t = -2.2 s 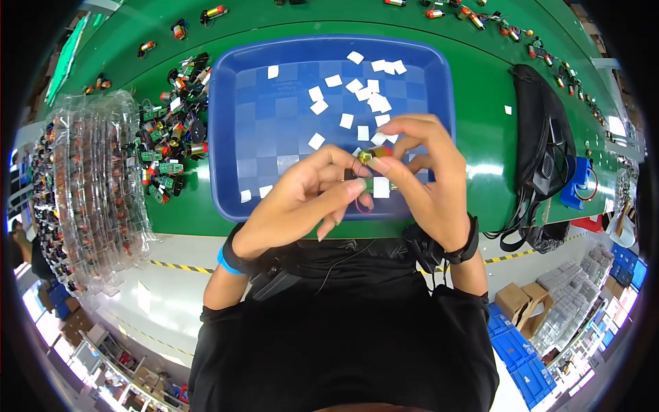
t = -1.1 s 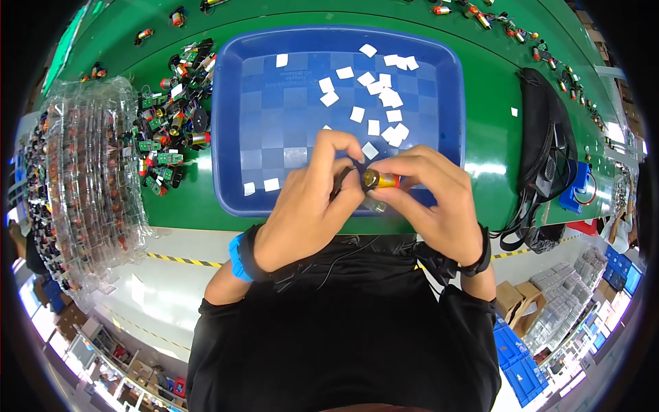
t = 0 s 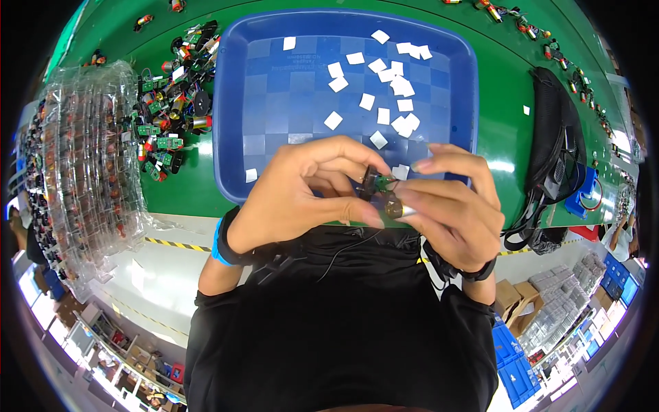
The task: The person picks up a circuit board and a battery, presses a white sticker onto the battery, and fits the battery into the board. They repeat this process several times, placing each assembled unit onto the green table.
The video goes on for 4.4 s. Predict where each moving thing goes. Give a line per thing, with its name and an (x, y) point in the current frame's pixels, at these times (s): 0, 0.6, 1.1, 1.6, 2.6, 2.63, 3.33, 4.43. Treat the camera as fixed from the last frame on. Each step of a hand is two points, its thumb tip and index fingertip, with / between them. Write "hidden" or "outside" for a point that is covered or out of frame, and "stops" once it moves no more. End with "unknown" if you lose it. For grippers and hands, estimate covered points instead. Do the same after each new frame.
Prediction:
circuit board with red and yellow battery: (385, 196) (391, 182) (383, 167) (368, 163) (373, 174) (372, 173) (375, 170) hidden
left hand: (374, 214)/(378, 171) (380, 187)/(399, 169) (380, 187)/(389, 152) (362, 178)/(360, 139) (362, 184)/(363, 146) (361, 184)/(364, 147) (379, 161)/(374, 148) outside
right hand: (398, 211)/(408, 191) (405, 205)/(408, 194) (408, 185)/(418, 178) (380, 181)/(396, 164) (386, 176)/(380, 160) (386, 177)/(381, 160) (376, 185)/(379, 135) (480, 13)/outside

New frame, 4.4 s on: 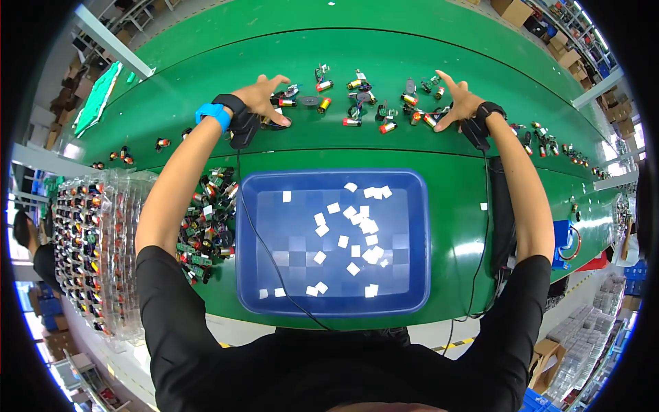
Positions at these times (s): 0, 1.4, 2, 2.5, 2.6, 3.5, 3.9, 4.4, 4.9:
bunch of circuit boards with batteries: (360, 101) (250, 131) (199, 211) (205, 218) stops
circuit board with red and yellow battery: hidden hidden (276, 149) (293, 139) (275, 168) (344, 285) (338, 288) (349, 303) (354, 298)
left hand: (286, 122)/(288, 78) (238, 154)/(237, 107) (183, 260)/(161, 220) (205, 259)/(179, 235) (252, 267)/(236, 244) (341, 301)/(345, 288) (323, 282)/(323, 283) (322, 280)/(324, 282) (352, 300)/(353, 277)
right hand: (439, 123)/(439, 73) (269, 154)/(239, 109) (217, 220)/(185, 183) (296, 128)/(307, 124) (295, 160)/(302, 156) (367, 297)/(366, 293) (371, 252)/(373, 238) (341, 307)/(339, 283) (372, 302)/(368, 292)

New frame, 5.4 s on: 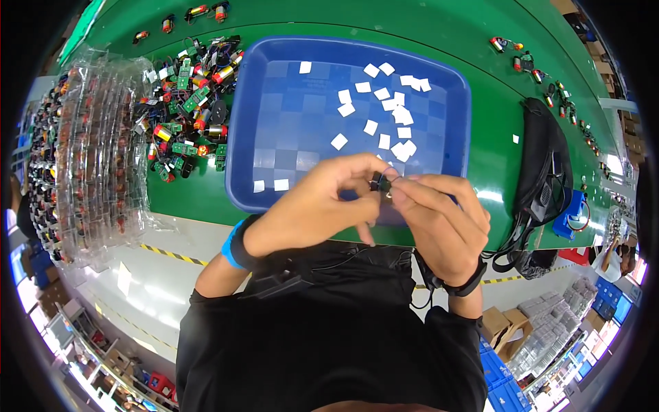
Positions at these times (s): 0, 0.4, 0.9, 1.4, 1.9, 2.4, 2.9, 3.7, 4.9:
circuit board with red and yellow battery: (384, 184) (388, 177) (374, 175) (390, 176) outside outside stops
circuit board with red and yellow battery: outside outside outside outside outside outside (400, 132) (368, 175) (374, 198)
left hand: (382, 199)/(397, 178) (378, 192)/(389, 161) (365, 189)/(369, 152) (372, 182)/(383, 154) outside outside (357, 159)/(373, 151) (357, 182)/(363, 173) (362, 186)/(365, 176)
right hand: (401, 206)/(405, 199) (404, 189)/(423, 175) (378, 200)/(389, 177) (397, 179)/(378, 172) (431, 156)/(411, 143) (427, 169)/(415, 153) (427, 144)/(396, 171) (383, 198)/(391, 189) (386, 208)/(382, 170)

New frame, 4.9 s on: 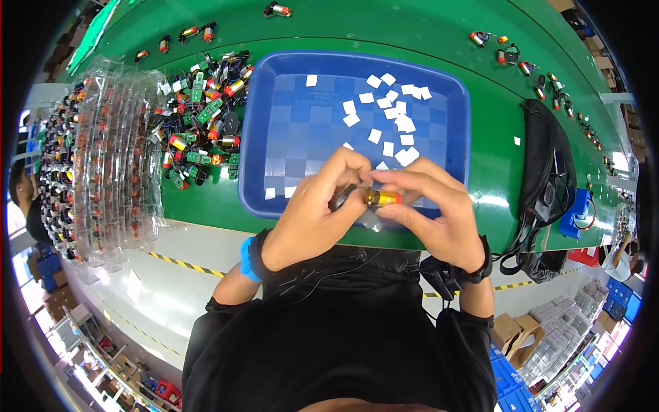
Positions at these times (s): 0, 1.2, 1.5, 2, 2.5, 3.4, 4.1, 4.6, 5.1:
circuit board with red and yellow battery: (375, 199) (385, 204) (396, 201) (397, 201) (392, 199) (370, 189) (368, 192) (373, 201) (378, 201)
left hand: (363, 189)/(366, 179) (371, 197)/(389, 183) (374, 197)/(395, 180) (376, 198)/(404, 182) (384, 219)/(399, 187) (360, 205)/(373, 173) (368, 207)/(368, 166) (372, 227)/(373, 185) (371, 216)/(380, 175)
right hand: (387, 208)/(380, 172) (394, 225)/(394, 217) (399, 216)/(398, 213) (401, 217)/(399, 219) (404, 207)/(412, 203) (397, 221)/(416, 199) (384, 202)/(390, 191) (385, 219)/(392, 205) (388, 209)/(390, 206)

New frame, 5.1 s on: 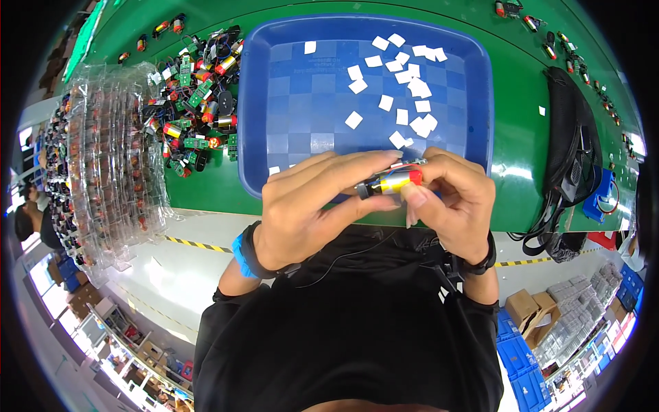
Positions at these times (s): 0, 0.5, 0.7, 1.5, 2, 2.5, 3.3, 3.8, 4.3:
circuit board with red and yellow battery: (391, 180) (407, 188) (398, 174) (393, 166) (401, 164) outside outside outside hidden
circuit board with red and yellow battery: hidden hidden hidden hidden hidden outside (409, 11) (408, 161) (398, 156)
left hand: (383, 198)/(392, 152) (389, 198)/(400, 161) (393, 192)/(396, 154) (374, 181)/(381, 168) (383, 162)/(389, 168) outside (391, 16)/(365, 7) (363, 190)/(377, 164) (384, 183)/(387, 157)
right hand: (402, 190)/(405, 186) (410, 193)/(406, 196) (406, 192)/(408, 190) (390, 196)/(400, 188) (403, 192)/(399, 180) (428, 176)/(429, 168) (461, 124)/(475, 98) (424, 185)/(425, 179) (417, 174)/(425, 165)

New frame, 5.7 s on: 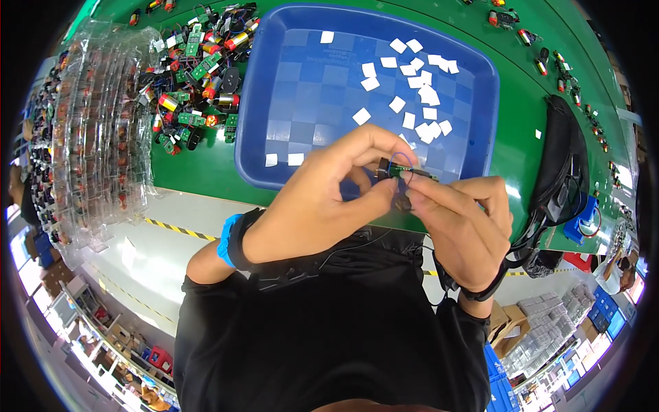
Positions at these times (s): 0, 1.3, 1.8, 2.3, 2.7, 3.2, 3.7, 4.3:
circuit board with red and yellow battery: (402, 181) (404, 187) (418, 195) (445, 176) outside outside stops
circuit board with red and yellow battery: outside outside outside outside outside outside (462, 51) (452, 52)
left hand: (392, 188)/(408, 152) (383, 203)/(389, 164) (384, 208)/(405, 169) (395, 182)/(423, 157) outside outside (426, 108)/(424, 78) (420, 118)/(429, 87)
right hand: (417, 206)/(421, 197) (391, 208)/(417, 185) (406, 210)/(415, 186) (430, 187)/(414, 175) (482, 33)/(471, 22) outside (449, 94)/(447, 81) (438, 114)/(450, 106)

